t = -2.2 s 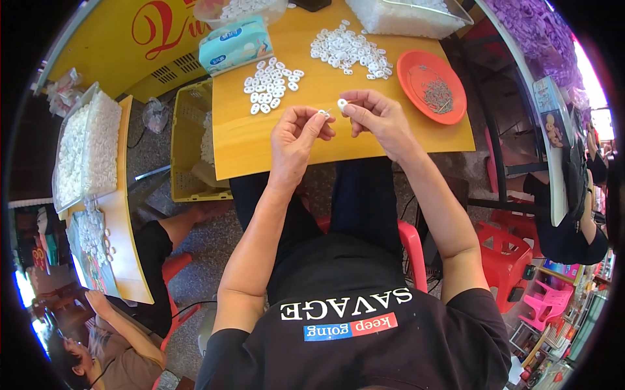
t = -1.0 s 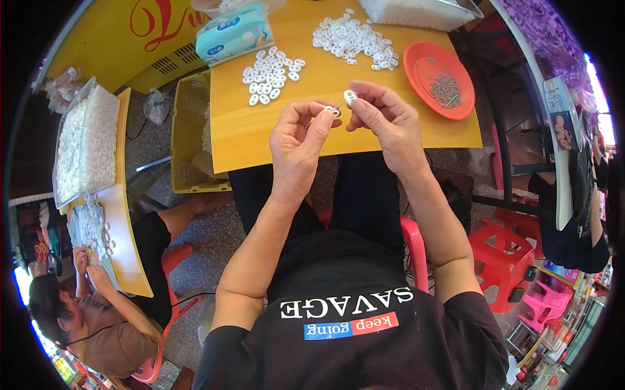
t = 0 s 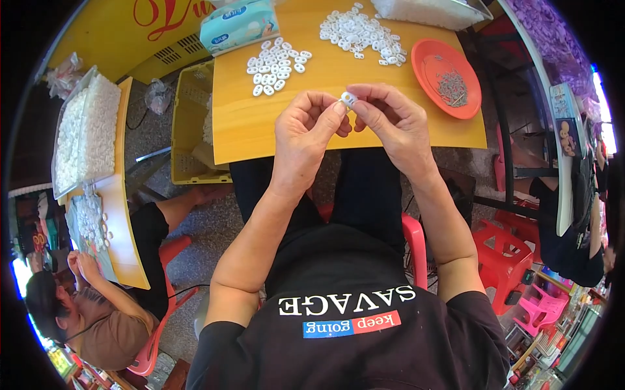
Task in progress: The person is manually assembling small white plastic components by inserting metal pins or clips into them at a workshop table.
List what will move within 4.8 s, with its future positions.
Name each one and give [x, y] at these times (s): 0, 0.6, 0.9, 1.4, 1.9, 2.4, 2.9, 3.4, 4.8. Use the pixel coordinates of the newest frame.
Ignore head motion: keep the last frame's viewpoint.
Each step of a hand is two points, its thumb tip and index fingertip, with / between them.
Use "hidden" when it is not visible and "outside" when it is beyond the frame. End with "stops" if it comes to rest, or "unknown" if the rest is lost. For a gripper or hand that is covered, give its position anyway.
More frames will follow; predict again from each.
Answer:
white oval cord-lock shell: [350, 98] [341, 103] [339, 116] [306, 112] [255, 103] [269, 108] [298, 105] [308, 103] [325, 100]
left hand: [340, 105]/[340, 104] [331, 111]/[331, 101] [338, 121]/[356, 109] [302, 114]/[318, 104] [225, 108]/[271, 84] [236, 120]/[294, 86] [287, 114]/[295, 95] [300, 113]/[299, 111] [309, 131]/[315, 127]
right hand: [360, 105]/[352, 90] [355, 106]/[345, 88] [349, 117]/[347, 76] [340, 124]/[341, 79] [321, 127]/[312, 118] [318, 157]/[312, 146] [316, 110]/[304, 111] [316, 108]/[309, 99] [338, 100]/[326, 88]

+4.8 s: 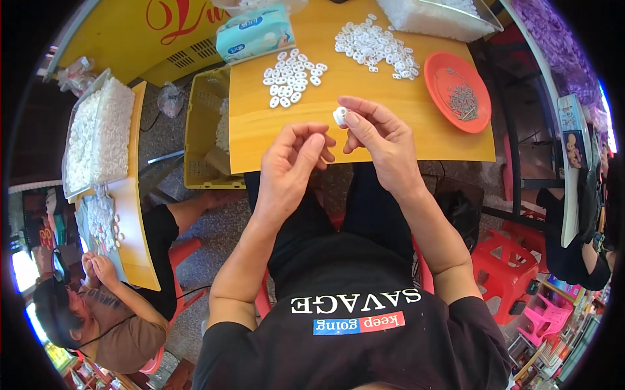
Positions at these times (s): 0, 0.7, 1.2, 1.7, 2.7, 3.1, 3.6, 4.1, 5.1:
white oval cord-lock shell: [341, 116] [337, 124] [261, 119] hidden hidden hidden hidden hidden hidden
white plastic cord-lock insert: hidden hidden hidden hidden [364, 77] [362, 97] [364, 96] [368, 105] [367, 107]
left hand: [325, 146]/[331, 141] [333, 132]/[331, 134] [253, 122]/[253, 115] [248, 120]/[240, 104] [339, 109]/[340, 96] [354, 96]/[355, 92] [360, 99]/[362, 93] [366, 105]/[365, 101] [363, 108]/[363, 103]
right hand: [353, 116]/[341, 103] [346, 128]/[340, 114] [328, 139]/[323, 116] [413, 67]/[413, 64] [368, 78]/[369, 76] [368, 93]/[362, 88] [372, 99]/[374, 98] [422, 95]/[423, 92] [439, 76]/[441, 74]

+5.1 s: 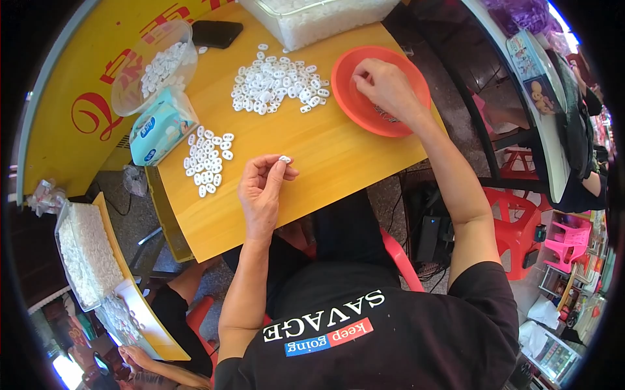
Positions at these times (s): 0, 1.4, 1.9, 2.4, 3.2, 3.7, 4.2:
white plastic cord-lock insert: [285, 159] [285, 160] [281, 161] [273, 166] [255, 191] [258, 190] [258, 178]
small metal spring: hidden hidden [363, 68] [281, 165] hidden hidden [267, 174]
left hand: [280, 163]/[280, 157] [281, 164]/[280, 157] [277, 164]/[275, 157] [270, 174]/[269, 168] [255, 199]/[252, 191] [260, 198]/[256, 191] [257, 184]/[258, 179]
right hand: [358, 78]/[361, 74] [383, 74]/[385, 72] [373, 71]/[364, 68] [287, 154]/[283, 156] [270, 177]/[265, 178] [269, 180]/[268, 178] [275, 154]/[274, 153]

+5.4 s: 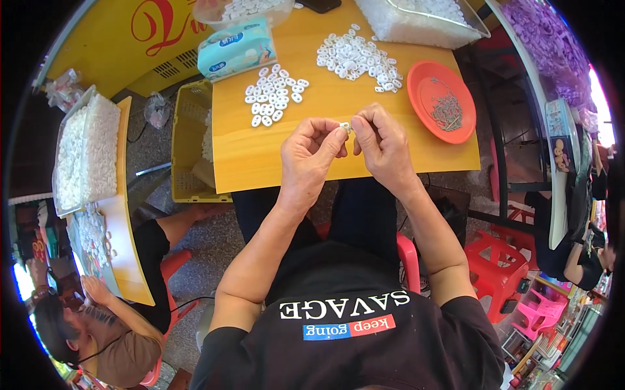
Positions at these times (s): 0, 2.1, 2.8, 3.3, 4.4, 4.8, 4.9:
white plastic cord-lock insert: [345, 127] [320, 119] [332, 118] [332, 120] stops
small metal spring: [351, 128] [328, 117] [340, 117] hidden hidden hidden hidden
white oval cord-lock shell: hidden hidden [354, 113] [343, 120] stops
left hand: [341, 130]/[340, 129] [317, 121]/[317, 120] [328, 122]/[329, 118] [328, 125]/[328, 119] [329, 127]/[327, 123] stops
right hand: [353, 121]/[358, 126] [349, 75]/[348, 66] [363, 112]/[352, 105] [351, 123]/[346, 111] [359, 120]/[355, 115] [353, 122]/[352, 113] [352, 124]/[351, 114]

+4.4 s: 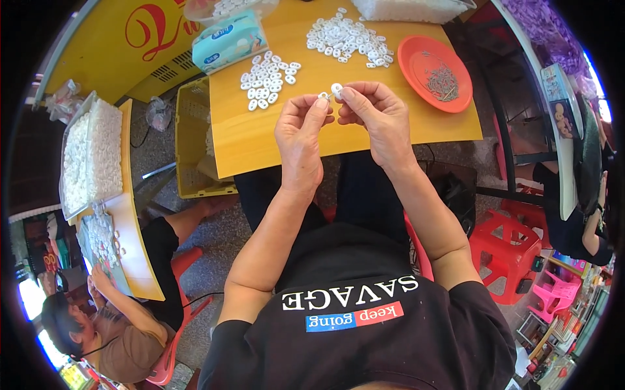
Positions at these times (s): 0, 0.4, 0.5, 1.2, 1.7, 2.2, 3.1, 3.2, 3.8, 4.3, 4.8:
white oval cord-lock shell: [337, 91] [335, 91] [335, 91] [326, 97] [304, 118] [209, 111] hidden hidden hidden hidden hidden
white plastic cord-lock insert: hidden hidden hidden hidden hidden hidden [339, 86] [342, 89] [338, 95] [341, 99] hidden
left hand: [321, 101]/[319, 98] [321, 103]/[320, 100] [322, 102]/[321, 101] [313, 109]/[315, 103] [305, 121]/[323, 114] [221, 108]/[212, 99] [331, 93]/[331, 83] [337, 96]/[338, 85] [335, 94]/[337, 90] [339, 101]/[340, 96] unknown
right hand: [349, 91]/[346, 88] [344, 94]/[343, 86] [343, 96]/[342, 87] [337, 98]/[333, 92] [317, 118]/[316, 84] [338, 78]/[335, 73] [344, 80]/[344, 89] [346, 84]/[344, 92] [392, 76]/[392, 75] [432, 88]/[431, 84] [429, 84]/[427, 79]

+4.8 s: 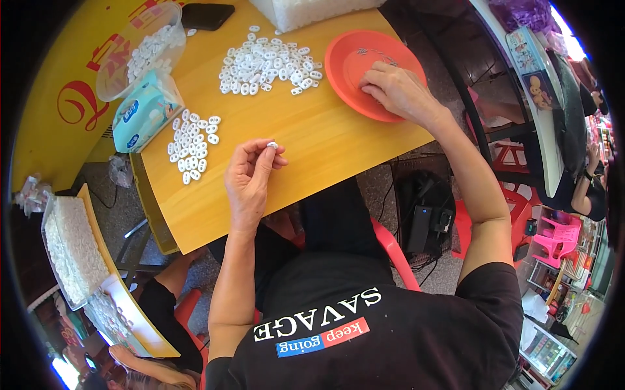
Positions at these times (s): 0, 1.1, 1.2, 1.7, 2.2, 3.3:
white plastic cord-lock insert: hidden [265, 138] [258, 138] [237, 160] [227, 178] [232, 161]
right hand: [372, 87]/[369, 82] [403, 27]/[404, 17] [421, 18]/[419, 7] [258, 151]/[250, 149] [243, 167]/[240, 163] [250, 155]/[252, 145]

